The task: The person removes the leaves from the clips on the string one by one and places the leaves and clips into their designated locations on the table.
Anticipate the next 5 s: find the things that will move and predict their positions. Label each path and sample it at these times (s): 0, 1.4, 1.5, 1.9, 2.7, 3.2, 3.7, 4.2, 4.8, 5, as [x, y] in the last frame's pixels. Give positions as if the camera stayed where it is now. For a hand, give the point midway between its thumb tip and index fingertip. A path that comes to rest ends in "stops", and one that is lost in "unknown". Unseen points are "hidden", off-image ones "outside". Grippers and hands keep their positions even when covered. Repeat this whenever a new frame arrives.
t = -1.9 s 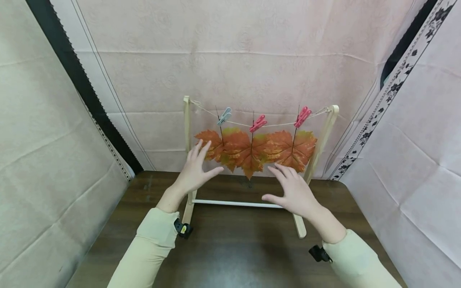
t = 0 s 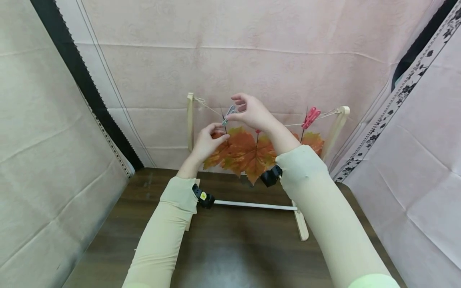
orange maple leaf: [224, 150] [221, 155] [221, 155] [217, 160] [202, 166] [195, 167] [182, 175] [173, 192] [165, 224] [169, 230]
light blue clothespin: [230, 114] [228, 117] [229, 117] [234, 107] [250, 109] [272, 125] [296, 151] [313, 180] [314, 212] [312, 217]
left hand: [225, 131] [223, 132] [222, 132] [220, 135] [206, 143] [201, 142] [189, 155] [180, 172] [176, 204] [182, 213]
right hand: [227, 107] [230, 111] [231, 111] [238, 102] [256, 104] [275, 125] [298, 152] [316, 182] [317, 212] [316, 217]

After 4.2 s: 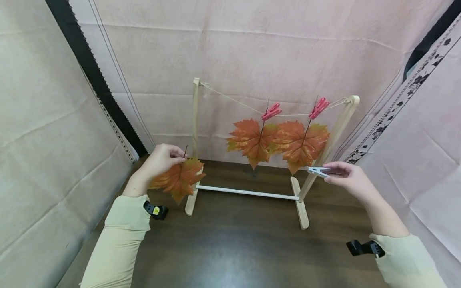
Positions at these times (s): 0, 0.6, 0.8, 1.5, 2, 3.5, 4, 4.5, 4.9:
orange maple leaf: [179, 178] [170, 209] [174, 216] [176, 226] [173, 225] [152, 222] stops
light blue clothespin: [318, 171] [317, 203] [315, 207] [311, 228] [310, 233] stops
left hand: [184, 159] [181, 191] [186, 200] [183, 213] [188, 213] [202, 175] [219, 148] [233, 128] [245, 122]
right hand: [321, 173] [319, 203] [318, 208] [314, 229] [311, 236] [313, 183] [304, 139] [288, 107] [278, 104]

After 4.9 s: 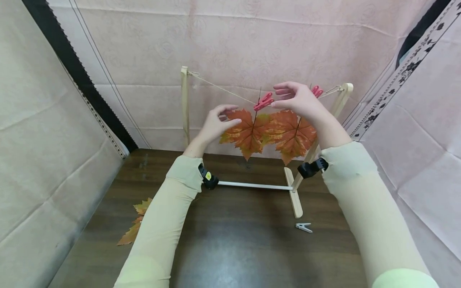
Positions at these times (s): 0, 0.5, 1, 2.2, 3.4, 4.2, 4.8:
orange maple leaf: [249, 134] [249, 134] [254, 139] [250, 144] [233, 153] [218, 157] [208, 167]
pink clothespin: [264, 102] [263, 103] [263, 105] [267, 100] [289, 100] [320, 143] [327, 169]
left hand: [237, 113] [258, 112] [258, 119] [255, 122] [240, 124] [227, 132] [214, 140]
right hand: [271, 95] [264, 96] [264, 99] [270, 95] [292, 94] [319, 143] [327, 170]

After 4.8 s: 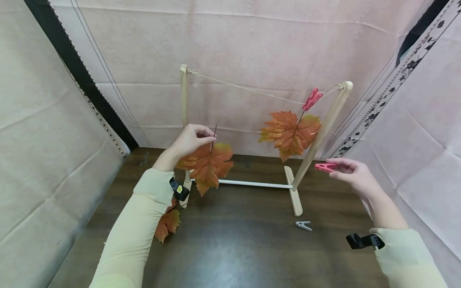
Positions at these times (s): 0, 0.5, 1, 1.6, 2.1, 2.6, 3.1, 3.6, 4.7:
orange maple leaf: [207, 165] [196, 158] [183, 161] [154, 185] [148, 206] [154, 214] stops
pink clothespin: [326, 167] [325, 184] [325, 194] [322, 200] [323, 205] [324, 211] [320, 218] stops
left hand: [214, 139] [201, 137] [185, 144] [165, 164] [162, 192] [163, 203] [165, 204] [172, 204] [199, 167]
right hand: [326, 168] [323, 183] [323, 193] [322, 201] [322, 206] [325, 213] [322, 219] [321, 222] [342, 148]

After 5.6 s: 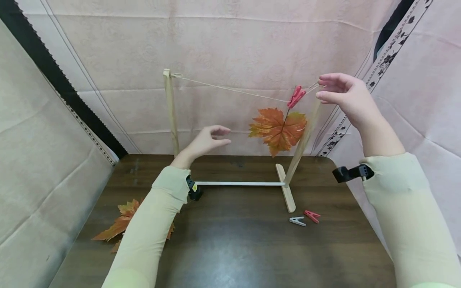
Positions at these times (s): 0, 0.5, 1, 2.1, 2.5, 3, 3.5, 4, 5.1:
orange maple leaf: [279, 130] [279, 130] [279, 130] [283, 139] [279, 142] [270, 143] [259, 146] [248, 152] [226, 152]
pink clothespin: [296, 97] [296, 97] [294, 96] [294, 101] [298, 95] [309, 79] [320, 81] [330, 95] [336, 149]
left hand: [229, 136] [254, 118] [281, 110] [288, 117] [285, 120] [278, 123] [267, 125] [259, 129] [230, 131]
right hand: [315, 86] [296, 84] [295, 88] [295, 96] [300, 88] [313, 73] [324, 75] [333, 90] [337, 149]

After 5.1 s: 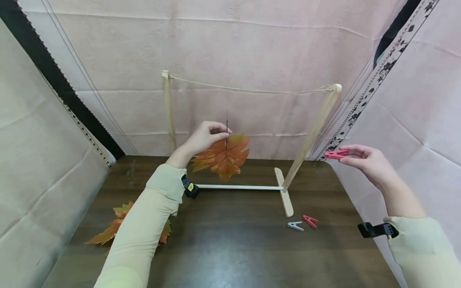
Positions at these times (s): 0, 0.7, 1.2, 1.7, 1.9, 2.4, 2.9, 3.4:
orange maple leaf: [224, 155] [210, 167] [194, 173] [172, 188] [161, 197] [144, 216] [145, 222] hidden
pink clothespin: [336, 154] [331, 174] [335, 187] [329, 194] [326, 198] [322, 208] [320, 210] hidden
left hand: [229, 135] [213, 142] [194, 150] [177, 163] [170, 170] [160, 190] [159, 197] unknown
right hand: [338, 154] [333, 174] [333, 189] [329, 197] [326, 200] [323, 208] [322, 212] unknown

